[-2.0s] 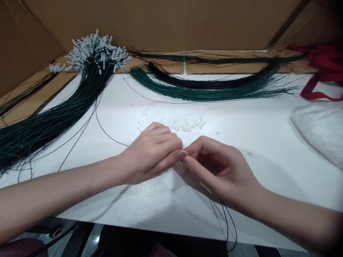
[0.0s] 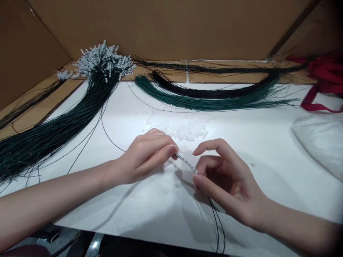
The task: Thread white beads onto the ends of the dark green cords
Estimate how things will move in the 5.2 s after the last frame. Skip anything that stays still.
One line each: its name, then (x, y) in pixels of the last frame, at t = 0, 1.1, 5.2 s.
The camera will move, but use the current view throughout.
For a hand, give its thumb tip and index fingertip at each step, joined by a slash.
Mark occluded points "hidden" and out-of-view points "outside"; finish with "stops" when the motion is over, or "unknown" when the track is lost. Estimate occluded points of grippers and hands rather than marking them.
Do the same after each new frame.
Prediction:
left hand: (175, 148)/(176, 159) (180, 160)/(181, 161) (70, 166)/(87, 143)
right hand: (196, 174)/(198, 159) (193, 176)/(195, 162) (207, 68)/(209, 54)

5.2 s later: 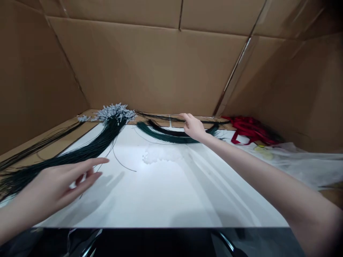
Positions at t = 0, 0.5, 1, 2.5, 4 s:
left hand: (107, 172)/(115, 160) (139, 138)/(143, 138) (143, 133)/(142, 136) (147, 133)/(146, 135) (134, 94)/(132, 95)
right hand: (179, 123)/(179, 117) (172, 125)/(172, 122) (170, 122)/(171, 119) (164, 122)/(164, 119) (173, 120)/(173, 117)

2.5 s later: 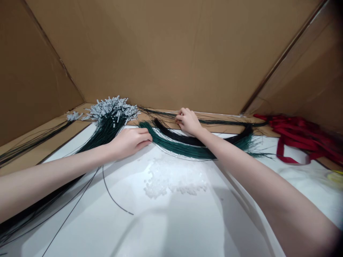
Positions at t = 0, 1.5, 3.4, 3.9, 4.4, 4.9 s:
single dark green cord: hidden (161, 99) (19, 73) (29, 90) outside (51, 161)
left hand: (151, 141)/(151, 143) (132, 83)/(130, 85) outside (2, 92)/(10, 96) outside unknown
right hand: (175, 122)/(175, 118) (186, 119)/(187, 115) (125, 122)/(128, 125) (48, 147)/(43, 193) (144, 104)/(149, 118) (181, 122)/(182, 119)

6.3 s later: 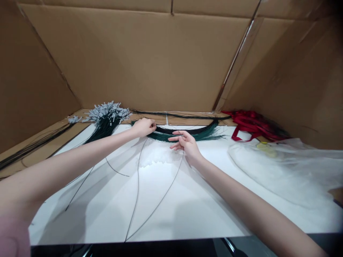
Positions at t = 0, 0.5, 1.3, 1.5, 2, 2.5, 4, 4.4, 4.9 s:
single dark green cord: (165, 194) (168, 191) (164, 195) (163, 201) (169, 198) (172, 198) (181, 199) (185, 197) (185, 194)
left hand: (156, 130)/(154, 128) (160, 130)/(159, 126) (180, 174)/(178, 179) (180, 193)/(176, 196) (159, 128)/(155, 128) (161, 129)/(158, 125) (146, 116)/(147, 113) (142, 121)/(144, 118) (145, 126)/(147, 123)
right hand: (176, 133)/(172, 132) (178, 135)/(179, 135) (185, 128)/(181, 128) (186, 128)/(183, 127) (184, 129)/(180, 130) (181, 134)/(177, 134) (177, 141)/(174, 143) (176, 142)/(174, 143) (179, 140)/(176, 139)

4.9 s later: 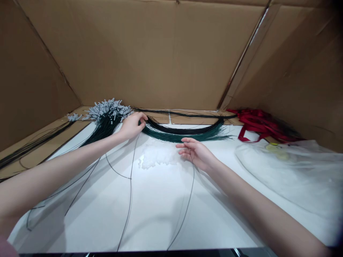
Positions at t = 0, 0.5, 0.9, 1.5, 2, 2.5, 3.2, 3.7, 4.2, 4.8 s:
single dark green cord: (190, 198) (194, 191) (175, 181) (187, 132) (184, 126) (182, 110) (175, 110) hidden hidden hidden
left hand: (147, 125)/(149, 122) (197, 194)/(196, 197) (188, 179)/(184, 190) (143, 136)/(142, 140) (146, 125)/(142, 124) (154, 116)/(154, 113) (169, 113)/(168, 111) (172, 111)/(170, 109) (174, 114)/(173, 112) (175, 113)/(173, 112)
right hand: (184, 141)/(181, 140) (189, 135)/(189, 133) (206, 124)/(203, 123) (226, 121)/(228, 120) (223, 127)/(226, 126) (206, 115)/(209, 111) (177, 115)/(179, 112) (182, 113)/(184, 110) unknown

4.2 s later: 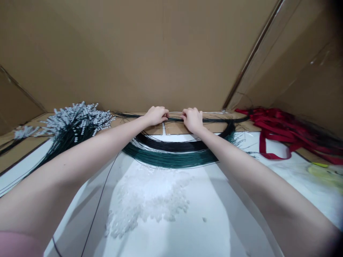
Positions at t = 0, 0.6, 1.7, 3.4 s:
single dark green cord: hidden (176, 113) (172, 112) (168, 82)
left hand: (168, 119)/(167, 116) (170, 118)/(167, 116) (152, 108)/(153, 109) (61, 66)/(75, 63)

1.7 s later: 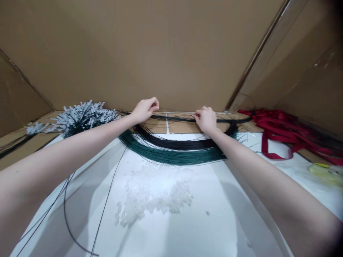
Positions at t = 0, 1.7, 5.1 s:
single dark green cord: (176, 111) (174, 83) hidden
left hand: (157, 108)/(157, 108) (75, 66)/(88, 63) unknown

